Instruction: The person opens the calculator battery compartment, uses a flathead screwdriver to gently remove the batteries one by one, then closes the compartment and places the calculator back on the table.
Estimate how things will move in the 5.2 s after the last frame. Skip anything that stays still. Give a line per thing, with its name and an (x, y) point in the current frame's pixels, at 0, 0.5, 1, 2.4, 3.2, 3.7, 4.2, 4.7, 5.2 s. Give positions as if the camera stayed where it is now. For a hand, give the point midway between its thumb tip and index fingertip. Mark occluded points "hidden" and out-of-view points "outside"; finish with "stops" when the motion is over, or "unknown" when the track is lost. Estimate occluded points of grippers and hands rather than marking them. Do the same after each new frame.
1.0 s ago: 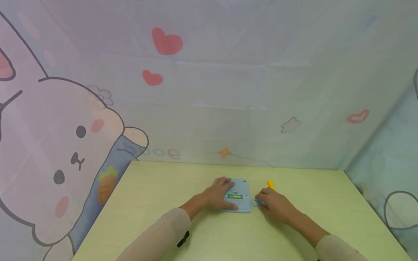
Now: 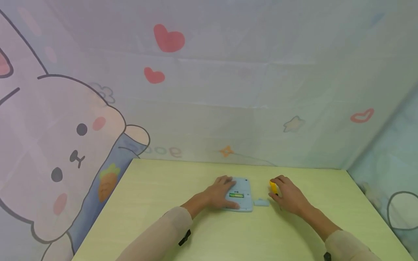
yellow-handled screwdriver: (274, 188) (275, 188) (275, 188) (274, 188) (272, 183) (266, 181) (263, 181) (259, 180) (254, 178)
right hand: (265, 185) (267, 185) (269, 186) (273, 188) (267, 183) (262, 182) (258, 182) (254, 180) (249, 179)

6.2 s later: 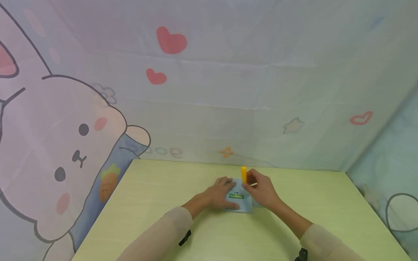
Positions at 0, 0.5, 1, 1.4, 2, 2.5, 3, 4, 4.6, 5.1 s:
yellow-handled screwdriver: (244, 178) (242, 179) (243, 180) (245, 181) (249, 182) (254, 182) (262, 182) stops
right hand: (240, 179) (237, 178) (237, 179) (239, 180) (240, 182) (244, 182) (250, 182) stops

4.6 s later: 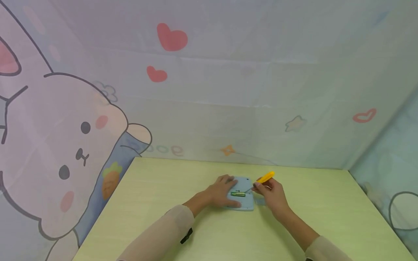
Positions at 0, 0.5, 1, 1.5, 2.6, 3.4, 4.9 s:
yellow-handled screwdriver: (264, 179) (266, 180) (264, 179) (261, 178) (260, 177) (262, 179) (272, 177)
right hand: (252, 179) (254, 179) (252, 178) (251, 178) (252, 176) (256, 178) (267, 178)

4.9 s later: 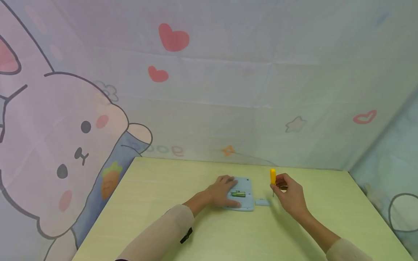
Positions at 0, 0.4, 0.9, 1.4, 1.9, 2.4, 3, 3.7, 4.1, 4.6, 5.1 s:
yellow-handled screwdriver: (273, 179) (274, 178) (277, 180) (279, 184) (277, 187) (275, 191) (275, 195) stops
right hand: (267, 180) (269, 180) (271, 182) (273, 186) (272, 189) (271, 192) (271, 196) (272, 198) (273, 197) (272, 196) (271, 191)

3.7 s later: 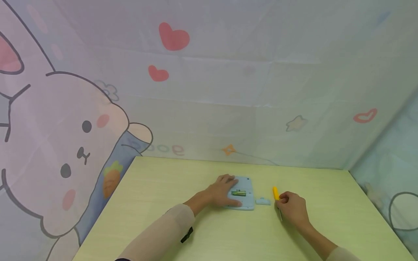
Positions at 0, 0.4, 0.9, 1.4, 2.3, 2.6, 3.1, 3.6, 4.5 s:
right hand: (272, 197) (273, 196) (273, 195) (272, 190) (263, 189) (262, 190) (259, 190) (254, 191) (247, 193)

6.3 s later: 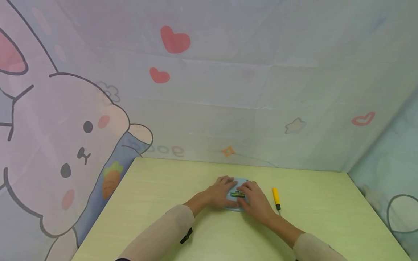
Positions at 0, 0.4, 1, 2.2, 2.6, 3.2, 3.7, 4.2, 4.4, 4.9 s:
green battery: (238, 195) (239, 194) (239, 195) (238, 195) (240, 195) (240, 196) (241, 193) (244, 191) (247, 189) (248, 188)
right hand: (235, 191) (235, 190) (235, 192) (235, 191) (236, 193) (236, 193) (238, 191) (240, 188) (240, 187) (243, 185)

